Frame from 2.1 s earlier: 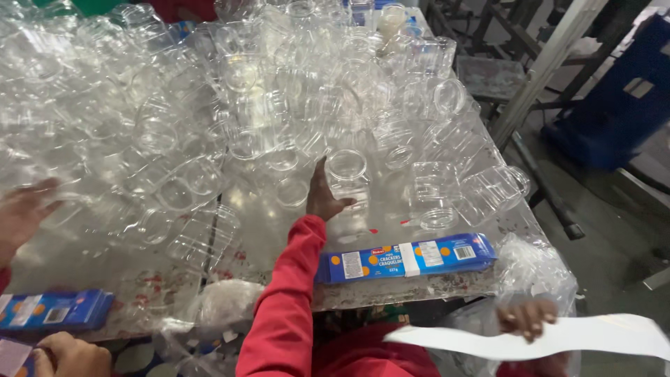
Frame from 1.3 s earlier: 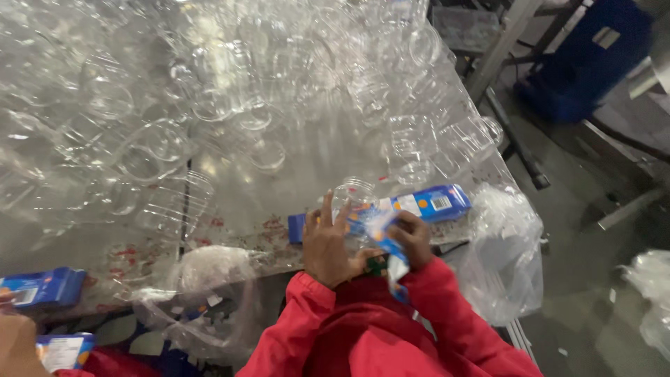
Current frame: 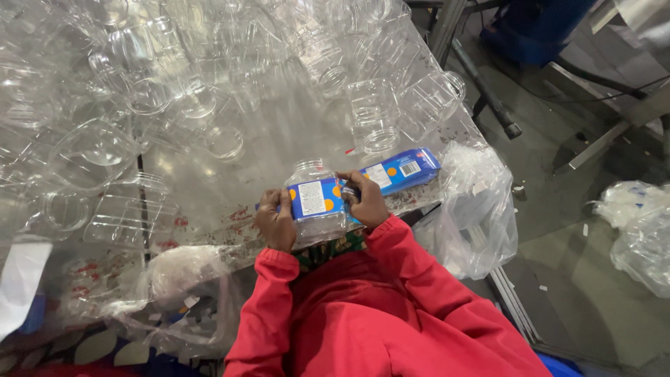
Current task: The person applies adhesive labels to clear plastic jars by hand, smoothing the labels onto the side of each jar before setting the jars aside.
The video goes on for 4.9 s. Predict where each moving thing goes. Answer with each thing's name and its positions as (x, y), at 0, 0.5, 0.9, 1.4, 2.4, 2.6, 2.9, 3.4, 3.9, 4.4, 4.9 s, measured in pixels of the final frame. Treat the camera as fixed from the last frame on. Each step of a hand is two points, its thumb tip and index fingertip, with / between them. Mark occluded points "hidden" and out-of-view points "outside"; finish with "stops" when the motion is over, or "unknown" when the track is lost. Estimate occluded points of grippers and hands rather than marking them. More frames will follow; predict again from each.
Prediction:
clear plastic jar: (315, 202) (318, 201) (318, 188) (334, 191) hidden hidden hidden hidden hidden hidden hidden
blue cracker label: (317, 198) (329, 206) (324, 184) (344, 188) hidden hidden hidden hidden hidden hidden hidden
blue cracker label: hidden hidden hidden hidden (364, 192) (364, 192) (364, 192) (381, 191) (222, 258) (304, 248) (351, 275)
left hand: (285, 194)/(288, 196) (297, 217)/(291, 192) (320, 226)/(296, 227) (329, 230)/(317, 229) (314, 223)/(312, 202) (312, 224)/(304, 194) (311, 211)/(298, 183) (301, 220)/(304, 213) (231, 249)/(205, 228) (346, 264)/(345, 254) (333, 247)/(335, 236)
right hand: (349, 194)/(337, 176) (330, 228)/(327, 208) (337, 212)/(350, 185) (351, 208)/(359, 202) (496, 311)/(484, 289) (400, 241)/(398, 217) (338, 205)/(324, 176) (330, 222)/(324, 190) (307, 247)/(302, 242) (346, 254)/(350, 241) (380, 221)/(372, 213)

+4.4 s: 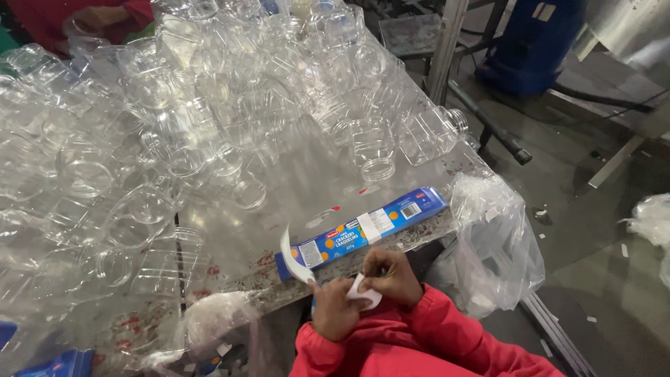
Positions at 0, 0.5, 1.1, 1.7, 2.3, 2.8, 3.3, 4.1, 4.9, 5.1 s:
blue cracker label: (312, 279) (355, 298) (327, 342) (374, 309) (385, 322) (383, 326) (379, 316) (346, 314) (406, 277) (371, 275)
clear plastic jar: hidden hidden hidden hidden hidden hidden hidden hidden (280, 263) (326, 241)
left hand: (361, 297)/(360, 287) (346, 281)/(348, 270) (277, 290)/(272, 276) (377, 309)/(375, 299) (370, 306)/(373, 304) (377, 306)/(376, 311) (372, 306)/(373, 303) (331, 284)/(333, 274) (273, 271)/(252, 237) (317, 241)/(298, 224)
right hand: (360, 287)/(362, 273) (388, 251)/(380, 244) (379, 310)/(381, 300) (378, 296)/(379, 290) (398, 297)/(396, 292) (389, 304)/(386, 301) (428, 260)/(433, 265) (356, 303)/(348, 285) (398, 259)/(394, 264) (375, 255)/(375, 252)

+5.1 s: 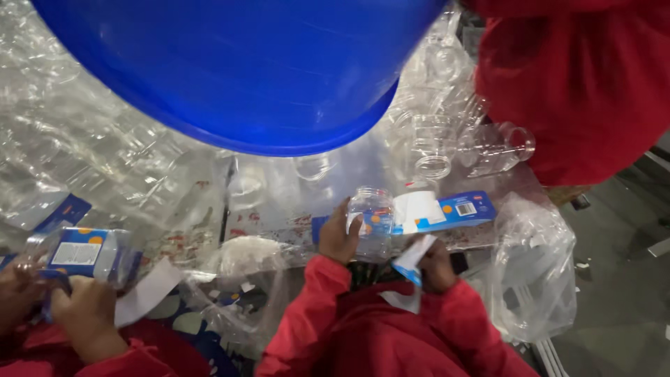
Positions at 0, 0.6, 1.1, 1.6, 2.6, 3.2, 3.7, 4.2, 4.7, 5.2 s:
blue cracker label: (411, 270) (384, 232) (374, 223) (387, 214) (399, 191) (401, 216) hidden hidden hidden hidden
clear plastic jar: (370, 222) (370, 225) (369, 224) (377, 225) (388, 195) (395, 214) hidden hidden hidden hidden
clear plastic jar: hidden (305, 260) (305, 260) (305, 260) (305, 260) hidden hidden hidden (218, 252) (243, 196)
left hand: (362, 220)/(348, 197) (343, 213)/(341, 214) (344, 209)/(345, 210) (350, 219)/(350, 192) (374, 219)/(363, 214) (372, 223)/(364, 223) (373, 174)/(370, 176) (297, 120)/(302, 117) (194, 227)/(202, 226) (260, 205)/(240, 193)
right hand: (412, 253)/(413, 250) (398, 236)/(396, 200) (398, 230)/(394, 201) (387, 234)/(384, 213) (399, 216)/(422, 190) (411, 209)/(443, 186) (512, 376)/(503, 340) (297, 325)/(281, 307) (238, 272)/(221, 250) (327, 242)/(320, 225)

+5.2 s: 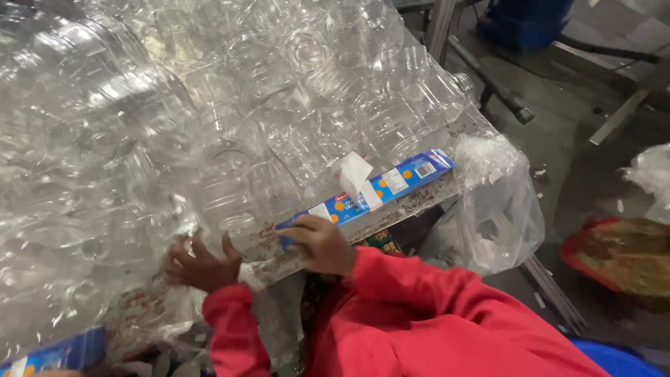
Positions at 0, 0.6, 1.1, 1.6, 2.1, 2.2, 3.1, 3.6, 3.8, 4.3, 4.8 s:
blue cracker label: (356, 176) (343, 189) (324, 271) (305, 315) (346, 230) (349, 238) (383, 280) (322, 280) (338, 315) (389, 289) (395, 277)
clear plastic jar: hidden hidden hidden (337, 215) (337, 169) (339, 163) stops
left hand: (216, 237)/(189, 235) (351, 215)/(363, 197) (275, 264)/(260, 249) (344, 270)/(343, 259) (343, 211)/(335, 199) (350, 219)/(341, 206) (365, 258)/(361, 261) (277, 254)/(272, 238) (262, 281)/(256, 267) (378, 286)/(374, 274) (385, 263)/(385, 260)
right hand: (297, 247)/(282, 234) (343, 215)/(345, 195) (337, 242)/(326, 236) (366, 263)/(351, 254) (351, 194)/(344, 192) (353, 200)/(343, 196) (378, 252)/(368, 239) (365, 283)/(362, 272) (379, 285)/(380, 275) (386, 268)/(388, 260) (387, 254)/(391, 239)

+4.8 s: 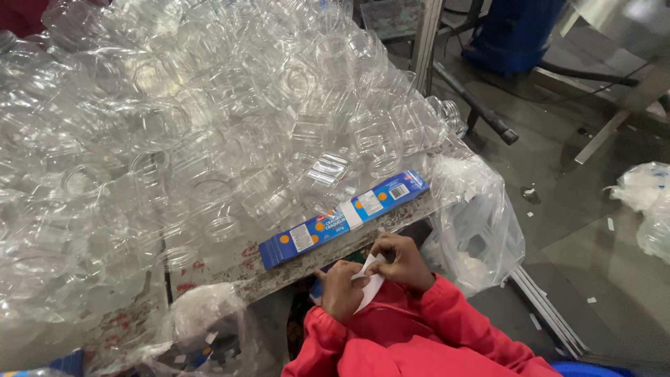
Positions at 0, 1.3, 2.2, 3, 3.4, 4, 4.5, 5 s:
blue cracker label: (364, 285) (380, 267) (390, 237) (336, 231) (338, 235) (331, 226) (340, 214) (343, 220)
clear plastic jar: (325, 178) (325, 178) (324, 207) (335, 230) (338, 234) (327, 216) (328, 218) (334, 222)
left hand: (369, 279)/(368, 275) (366, 268)/(380, 258) (347, 223)/(331, 185) (304, 224)/(306, 229) (309, 225)/(307, 221) (321, 251)/(305, 247) (333, 252)/(313, 258) (336, 244)/(320, 256)
right hand: (370, 270)/(373, 254) (467, 255)/(464, 245) (396, 232)/(392, 223) (367, 229)/(352, 203) (355, 231)/(352, 216) (345, 240)/(344, 207) (347, 239)/(360, 223) (356, 222)/(358, 219)

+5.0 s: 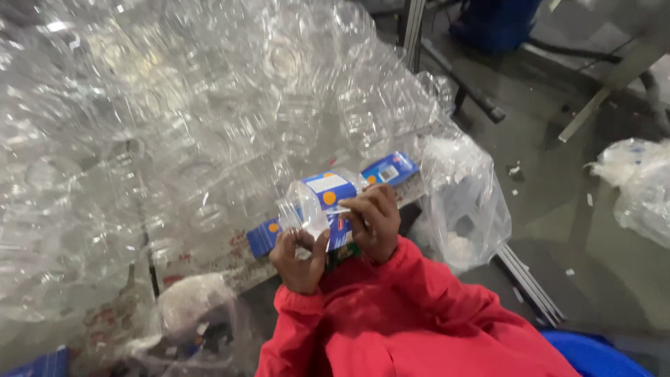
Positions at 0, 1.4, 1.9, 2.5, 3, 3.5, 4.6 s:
blue cracker label: (332, 205) (415, 270) (409, 265) hidden hidden hidden hidden
clear plastic jar: (322, 207) (418, 270) (414, 266) (565, 349) hidden hidden hidden
blue cracker label: hidden (336, 204) (336, 204) (336, 204) (336, 204) (351, 198) (336, 263)
right hand: (345, 208)/(347, 204) (414, 271)/(406, 231) (410, 273)/(401, 233) (555, 329)/(563, 314) (470, 304)/(480, 304) (316, 236)/(304, 209) (345, 262)/(347, 248)

